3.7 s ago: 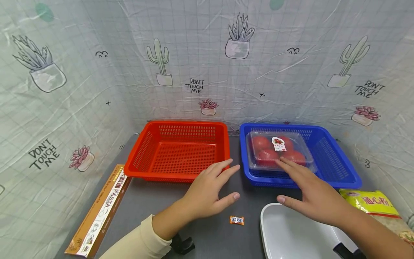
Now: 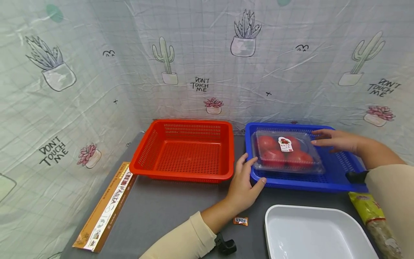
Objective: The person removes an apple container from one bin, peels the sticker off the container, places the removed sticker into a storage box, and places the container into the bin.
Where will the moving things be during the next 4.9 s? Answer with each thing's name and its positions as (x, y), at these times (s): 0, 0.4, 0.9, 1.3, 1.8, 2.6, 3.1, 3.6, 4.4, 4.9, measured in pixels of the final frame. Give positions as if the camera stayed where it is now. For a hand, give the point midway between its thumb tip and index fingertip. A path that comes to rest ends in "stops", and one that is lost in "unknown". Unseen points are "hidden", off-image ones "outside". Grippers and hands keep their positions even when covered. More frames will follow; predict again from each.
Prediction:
clear plastic container of red fruit: (287, 151) (287, 151) (287, 151) (286, 151) (287, 149) (291, 147) (301, 141) (306, 136) (306, 139) (297, 146)
white and red fruit sticker: (285, 144) (285, 144) (285, 144) (285, 144) (285, 143) (286, 141) (298, 132) (303, 127) (304, 129) (295, 136)
left hand: (260, 168) (260, 168) (260, 168) (260, 168) (261, 168) (260, 169) (260, 169) (261, 168) (258, 157) (247, 148)
right hand: (312, 138) (310, 141) (307, 144) (307, 143) (307, 142) (311, 137) (326, 130) (336, 125) (337, 126) (329, 132)

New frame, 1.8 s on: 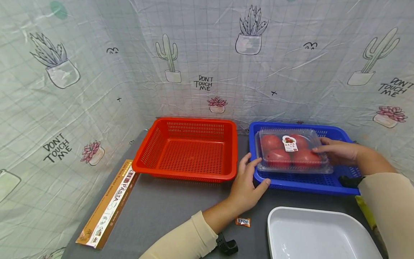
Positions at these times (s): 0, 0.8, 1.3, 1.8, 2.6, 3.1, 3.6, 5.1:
clear plastic container of red fruit: (292, 150) (296, 148) (307, 141) (312, 137) (312, 139) (302, 146) (285, 153) (227, 172)
white and red fruit sticker: (290, 143) (291, 141) (304, 132) (309, 126) (310, 128) (300, 135) (284, 143) (228, 159)
left hand: (264, 169) (264, 170) (263, 169) (265, 169) (262, 157) (250, 149) (241, 146) (186, 157)
right hand: (313, 143) (317, 137) (333, 131) (344, 126) (346, 127) (336, 133) (320, 140) (271, 162)

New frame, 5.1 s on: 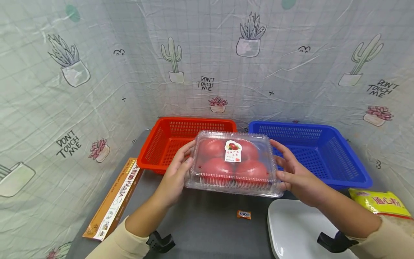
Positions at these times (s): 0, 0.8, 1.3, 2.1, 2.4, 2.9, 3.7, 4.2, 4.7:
clear plastic container of red fruit: (233, 162) (207, 179) (195, 189) (184, 206) (184, 210) (187, 212) stops
white and red fruit sticker: (233, 151) (207, 169) (195, 180) (184, 197) (184, 202) (187, 205) stops
left hand: (193, 151) (165, 171) (153, 182) (144, 197) (145, 203) (152, 207) (151, 207) (151, 207) (160, 213)
right hand: (271, 154) (244, 171) (233, 182) (220, 199) (219, 203) (218, 207) (219, 206) (219, 206) (209, 212)

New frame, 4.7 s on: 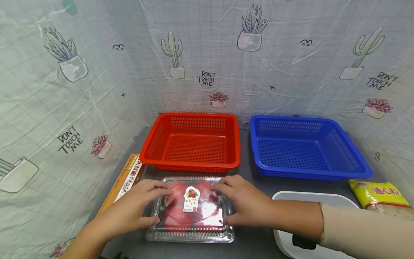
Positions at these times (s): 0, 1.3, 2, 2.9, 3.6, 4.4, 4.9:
left hand: (164, 208) (173, 212) (173, 208) stops
right hand: (214, 205) (193, 204) (191, 195) (188, 194) stops

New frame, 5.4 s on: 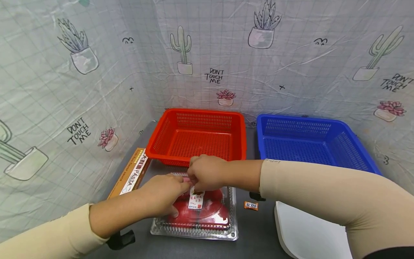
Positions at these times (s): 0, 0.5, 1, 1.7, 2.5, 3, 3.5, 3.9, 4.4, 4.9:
white and red fruit sticker: (196, 198) (198, 196) (228, 197) (275, 212) (317, 221) (328, 228) (333, 243) (330, 245) (324, 246) (322, 242)
left hand: (180, 205) (179, 207) (179, 207) (179, 207) (179, 198) (177, 195) (173, 191) stops
right hand: (196, 190) (200, 188) (228, 186) (277, 203) (319, 211) (329, 219) (334, 234) (327, 234) (319, 234) (313, 227)

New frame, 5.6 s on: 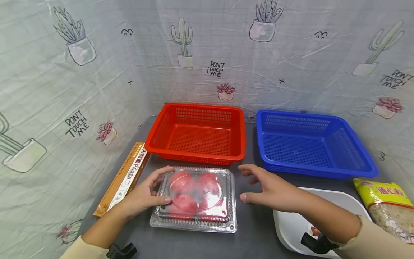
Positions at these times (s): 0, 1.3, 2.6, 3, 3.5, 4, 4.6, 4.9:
clear plastic container of red fruit: (195, 196) (195, 197) (192, 200) (194, 199) (200, 196) (207, 181) (212, 145) (210, 132)
left hand: (170, 184) (170, 184) (148, 144) (155, 143) stops
right hand: (237, 182) (223, 179) (220, 182) (223, 181) (229, 178) (241, 161) (248, 126) (243, 114)

